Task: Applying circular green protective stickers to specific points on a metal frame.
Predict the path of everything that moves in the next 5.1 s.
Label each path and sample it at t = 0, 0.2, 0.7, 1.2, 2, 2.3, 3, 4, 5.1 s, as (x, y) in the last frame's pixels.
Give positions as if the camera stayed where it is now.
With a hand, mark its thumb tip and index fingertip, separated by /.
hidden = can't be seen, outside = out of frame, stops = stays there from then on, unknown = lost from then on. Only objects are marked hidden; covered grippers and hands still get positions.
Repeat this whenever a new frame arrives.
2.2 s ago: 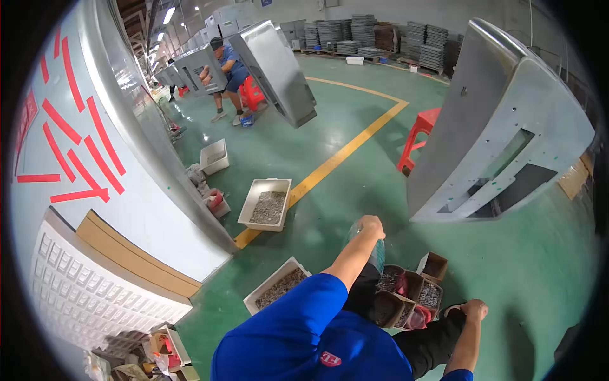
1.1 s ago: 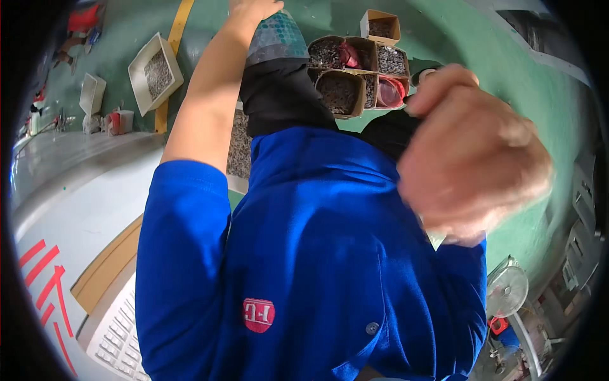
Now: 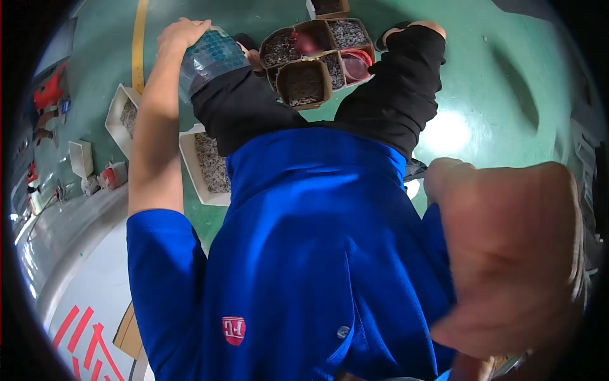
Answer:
clear sheets of green dot stickers: (212, 57) (216, 54) (218, 54) (216, 54) (217, 54) (216, 54) (217, 54) (227, 59) (198, 36)
left hand: (210, 21)/(198, 22) (209, 18)/(196, 21) (210, 17)/(203, 23) (208, 19)/(198, 19) (213, 19)/(209, 26) (209, 20)/(201, 25) (210, 19)/(201, 25) (214, 23)/(204, 28) outside
right hand: (465, 339)/(467, 340) (300, 152)/(281, 136) (312, 163)/(305, 148) (304, 87)/(302, 100) (319, 124)/(324, 127) (352, 35)/(343, 30) (304, 104)/(293, 96) (240, 307)/(250, 297) (375, 57)/(383, 55)

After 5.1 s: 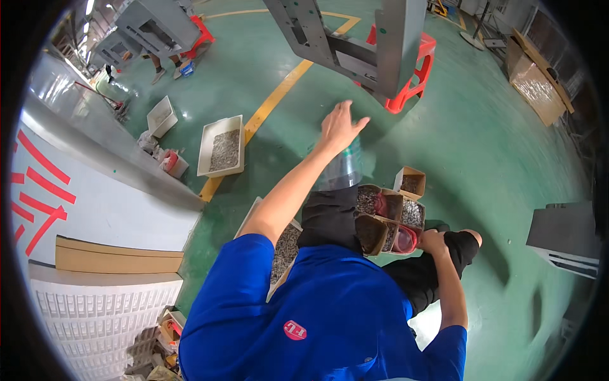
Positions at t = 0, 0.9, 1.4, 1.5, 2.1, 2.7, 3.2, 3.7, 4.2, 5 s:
clear sheets of green dot stickers: (341, 162) (319, 147) (272, 145) (269, 129) (294, 98) (300, 99) (313, 98) (371, 151) (396, 174) (324, 188)
gray metal housing frame: (347, 40) (310, 24) (276, 16) (283, 11) (354, 17) (379, 12) (391, 3) (442, 14) (517, 57) (498, 81)
left hand: (366, 119)/(347, 100) (338, 99)/(313, 67) (276, 71)/(213, 60) (276, 65)/(226, 51) (315, 47)/(302, 28) (322, 55)/(309, 30) (336, 60)/(311, 29) (420, 100)/(372, 53) (474, 145)/(438, 89) (361, 167)/(360, 166)
right hand: (420, 239)/(425, 239) (459, 232)/(463, 232) (458, 236)/(463, 234) (456, 236)/(462, 233) (457, 233)/(461, 233) (450, 232)/(460, 234) (453, 228)/(459, 231) (455, 225)/(461, 228) (458, 224)/(467, 224) (464, 227)/(472, 225)

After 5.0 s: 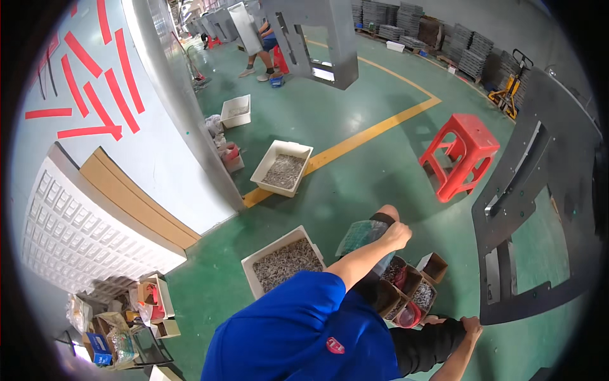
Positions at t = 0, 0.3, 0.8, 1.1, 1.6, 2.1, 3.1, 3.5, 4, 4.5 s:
clear sheets of green dot stickers: (364, 244) (373, 237) (377, 235) (374, 236) (380, 232) (381, 231) (453, 258) (451, 250) (456, 244) (464, 244)
left hand: (403, 239)/(402, 237) (400, 217)/(398, 216) (397, 215)/(396, 215) (394, 217)/(395, 216) (398, 213)/(386, 212) (400, 213)/(387, 212) (457, 246)/(467, 215) (448, 229)/(454, 217) (453, 240)/(465, 210) (455, 254)/(456, 247)
right hand: (463, 320)/(470, 321) (461, 321)/(470, 323) (465, 323)/(471, 326) (465, 323)/(470, 326) (463, 323)/(471, 326) (465, 321)/(470, 324) (456, 266)/(471, 256) (453, 271)/(455, 272) (470, 264)/(467, 264) (477, 264)/(499, 261)

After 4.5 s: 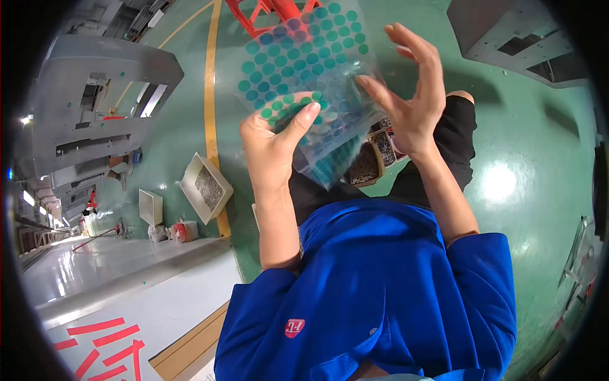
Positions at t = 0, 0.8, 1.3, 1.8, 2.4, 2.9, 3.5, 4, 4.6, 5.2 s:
clear sheets of green dot stickers: (309, 86) (304, 182) (302, 146) (289, 141) (258, 142) (196, 164) (259, 170) (269, 193) (273, 190) (276, 189)
gray metal housing frame: (103, 97) (103, 97) (103, 97) (103, 97) (103, 97) (139, 88) (116, 120) (105, 140) (114, 133) (122, 128)
round green sticker: hidden hidden hidden hidden (315, 125) (306, 129) (165, 87) (144, 121) (155, 111) (164, 103)
left hand: (317, 106)/(311, 96) (294, 148)/(288, 141) (299, 147)/(296, 141) (297, 142)/(293, 134) (245, 144)/(208, 112) (182, 138)/(155, 121) (251, 161)/(216, 131) (265, 189)/(231, 154) (271, 187)/(239, 150) (274, 186)/(243, 147)
right hand: (362, 75)/(382, 38) (306, 145)/(300, 134) (318, 139)/(300, 121) (313, 137)/(308, 124) (320, 124)/(320, 117) (311, 127)/(315, 121) (172, 93)/(177, 87) (158, 123)/(158, 108) (163, 108)/(171, 102) (173, 97)/(180, 91)

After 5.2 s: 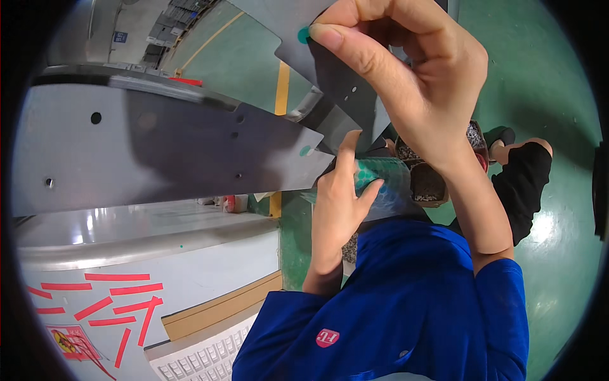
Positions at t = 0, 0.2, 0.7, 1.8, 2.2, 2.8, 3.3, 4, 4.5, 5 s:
clear sheets of green dot stickers: (381, 188) (382, 186) (386, 186) (404, 183) (412, 183) (411, 181) (414, 184) (429, 175) (453, 190) (456, 204)
gray metal housing frame: (200, 76) (202, 72) (209, 57) (272, 29) (297, 10) (304, 3) outside outside outside (524, 7)
round green sticker: (304, 35) (312, 33) (332, 26) (415, 25) (457, 24) (481, 37) (491, 25) (520, 55) (572, 81) hidden
left hand: (377, 183)/(354, 131) (378, 182)/(356, 129) (381, 182)/(361, 127) (398, 178)/(389, 121) (406, 181)/(398, 122) (405, 179)/(399, 122) (410, 173)/(406, 113) (423, 163)/(422, 105) (452, 181)/(463, 122) (462, 183)/(470, 123)
right hand: (325, 32)/(334, 28) (332, 31)/(339, 26) (350, 27)/(361, 24) (427, 23)/(455, 4) (466, 17)/(503, 19) (485, 34)/(525, 30) (490, 25)/(527, 26) (522, 69)/(534, 70) (573, 97)/(578, 93) unknown

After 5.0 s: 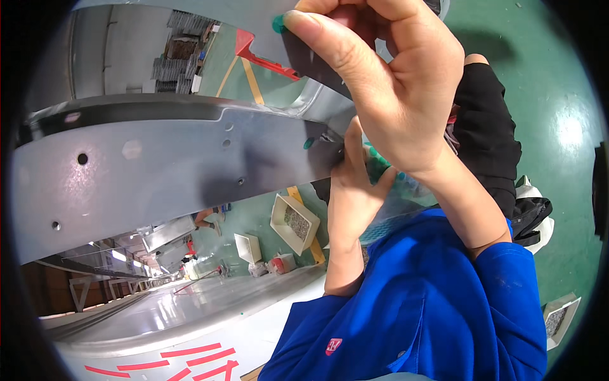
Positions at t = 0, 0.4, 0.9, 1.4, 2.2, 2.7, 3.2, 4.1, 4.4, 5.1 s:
clear sheets of green dot stickers: (392, 189) (392, 185) (399, 174) (407, 157) (436, 155) (377, 165) (368, 204) (397, 124) (450, 125) (517, 132)
gray metal housing frame: (200, 86) (200, 78) (203, 55) (208, 40) outside hidden hidden hidden hidden hidden
round green sticker: (280, 24) (278, 11) outside outside hidden hidden hidden hidden hidden hidden
left hand: (392, 166)/(359, 116) (389, 164)/(355, 114) (395, 159)/(365, 103) (397, 154)/(368, 93) (435, 155)/(425, 97) (355, 172)/(346, 149) (354, 156)/(362, 154) (490, 114)/(498, 87) (530, 124)/(539, 99) (547, 118)/(559, 93)
right hand: (296, 25)/(305, 11) (297, 17)/(306, 7) outside outside unknown

